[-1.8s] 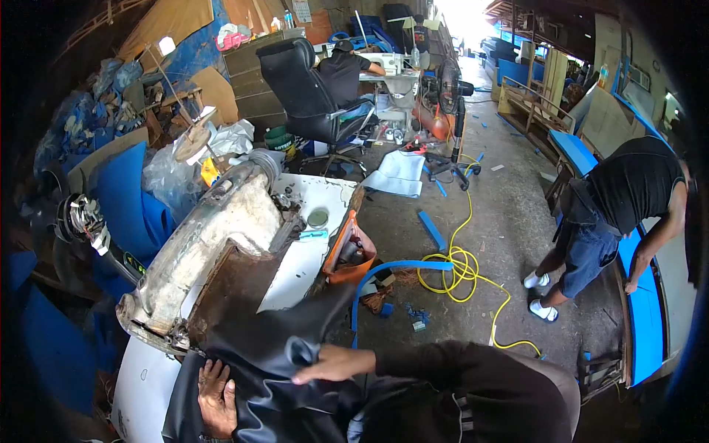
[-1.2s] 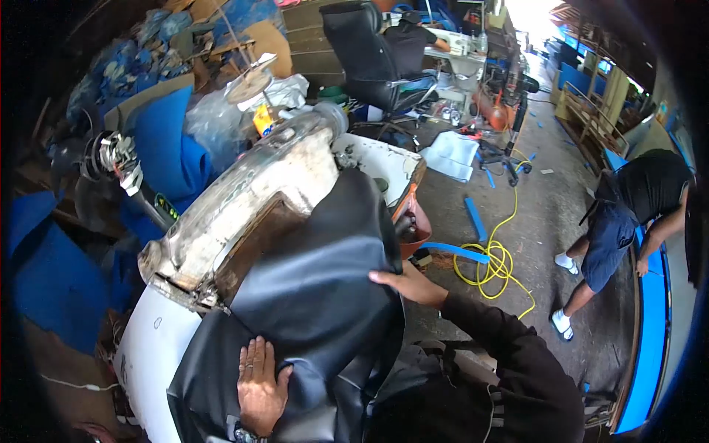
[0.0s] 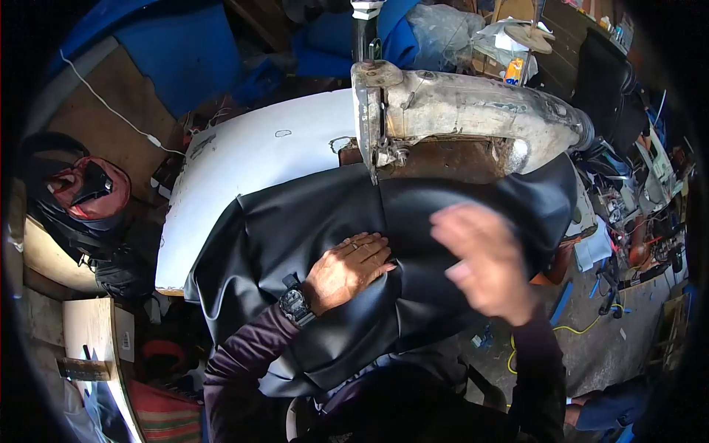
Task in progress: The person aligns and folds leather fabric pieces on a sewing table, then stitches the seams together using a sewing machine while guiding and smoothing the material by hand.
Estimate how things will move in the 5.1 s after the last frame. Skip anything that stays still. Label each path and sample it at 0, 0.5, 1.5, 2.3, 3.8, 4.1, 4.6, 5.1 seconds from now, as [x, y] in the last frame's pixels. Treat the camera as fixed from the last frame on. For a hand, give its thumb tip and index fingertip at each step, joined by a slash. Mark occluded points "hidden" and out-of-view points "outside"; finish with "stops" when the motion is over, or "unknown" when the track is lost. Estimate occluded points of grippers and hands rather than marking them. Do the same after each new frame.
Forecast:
black leather fabric cover: [382, 266] [381, 273] [374, 249] [371, 234] [382, 261] [383, 262] [374, 271] [438, 250]
left hand: [389, 271]/[386, 251] [388, 260]/[383, 248] [362, 218]/[372, 198] [360, 198]/[368, 180] [377, 223]/[387, 206] [378, 222]/[388, 206] [377, 227]/[385, 209] [386, 228]/[390, 212]
right hand: [461, 256]/[455, 219] [384, 253]/[381, 217] [398, 275]/[390, 242] [397, 260]/[385, 220] [475, 296]/[474, 284] [480, 308]/[480, 298] [488, 339]/[476, 307] [414, 303]/[408, 279]

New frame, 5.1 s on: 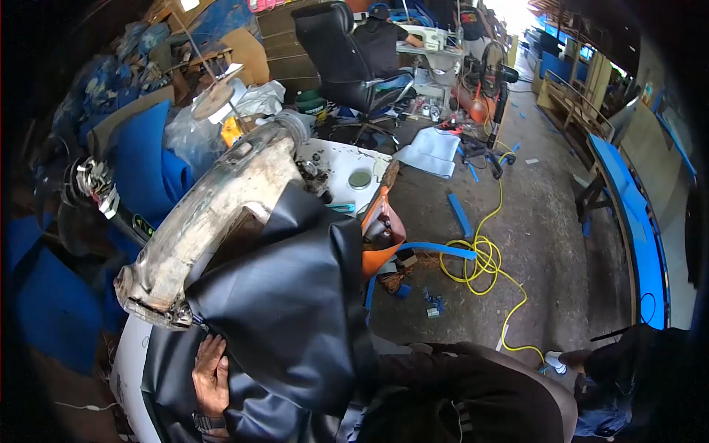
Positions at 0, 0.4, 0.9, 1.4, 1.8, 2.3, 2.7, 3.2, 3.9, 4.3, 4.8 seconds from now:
black leather fabric cover: [277, 332] [279, 332] [277, 330] [279, 331] [279, 332] [278, 324] [267, 339] [251, 349] [271, 358] [239, 378] [236, 382]
left hand: [225, 358]/[223, 343] [222, 360]/[221, 346] [228, 363]/[224, 346] [228, 363]/[226, 345] [225, 362]/[226, 345] [241, 367]/[234, 348] [245, 371]/[233, 350] [248, 391]/[235, 367] [257, 376]/[248, 362] [262, 377]/[249, 368] [261, 378]/[248, 369]
right hand: [303, 378]/[289, 365] [295, 379]/[281, 366] [313, 364]/[303, 352] [312, 361]/[305, 350] [307, 357]/[301, 346] [296, 359]/[292, 350] [297, 369]/[294, 359] [283, 350]/[288, 356] [371, 205]/[368, 187] [330, 201]/[327, 189] [235, 363]/[217, 340]

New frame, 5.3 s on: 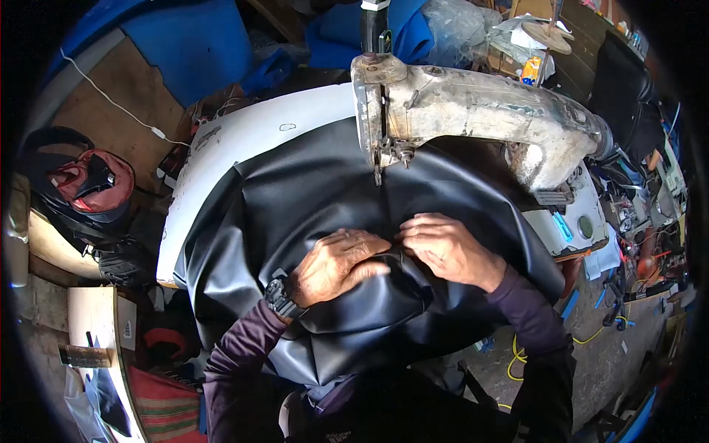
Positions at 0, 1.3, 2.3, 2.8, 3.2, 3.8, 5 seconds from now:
black leather fabric cover: [360, 238] [353, 222] [351, 215] [309, 246] [305, 262] [342, 250] [333, 236]
left hand: [382, 267]/[381, 244] [366, 249]/[374, 227] [363, 207]/[369, 189] [262, 286]/[242, 255] [249, 343]/[208, 334] [219, 346]/[214, 339] [340, 291]/[345, 266]
right hand: [409, 252]/[404, 243] [406, 238]/[402, 230] [404, 202]/[398, 197] [422, 239]/[415, 219] [417, 277]/[428, 236] [412, 302]/[420, 238] [424, 286]/[419, 258]

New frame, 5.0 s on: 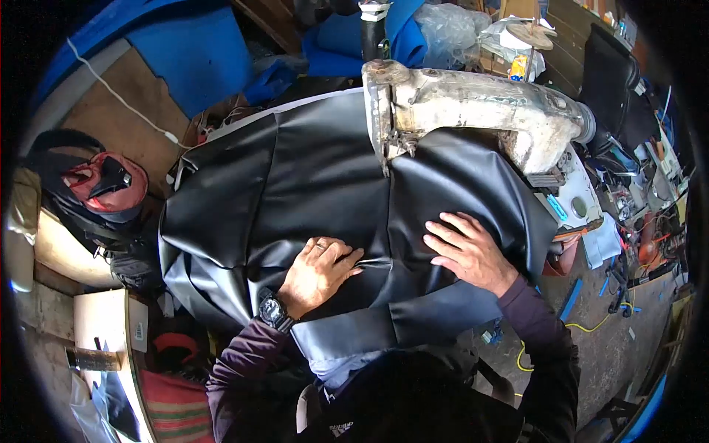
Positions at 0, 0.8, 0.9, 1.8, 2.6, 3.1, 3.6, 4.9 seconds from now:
black leather fabric cover: [349, 221] [350, 228] [352, 226] [351, 212] [412, 227] [361, 221] [351, 218] [355, 196]
left hand: [356, 273]/[361, 248] [370, 204]/[377, 188] [379, 197]/[385, 182] [395, 268]/[397, 232] [395, 257]/[400, 241] [395, 260]/[396, 239] [393, 264]/[394, 242] [377, 252]/[385, 232]
right hand: [434, 264]/[427, 238] [426, 269]/[414, 252] [427, 264]/[417, 251] [438, 260]/[432, 249] [569, 211]/[583, 202] [511, 227]/[514, 198] [387, 238]/[391, 200] [441, 243]/[431, 234]

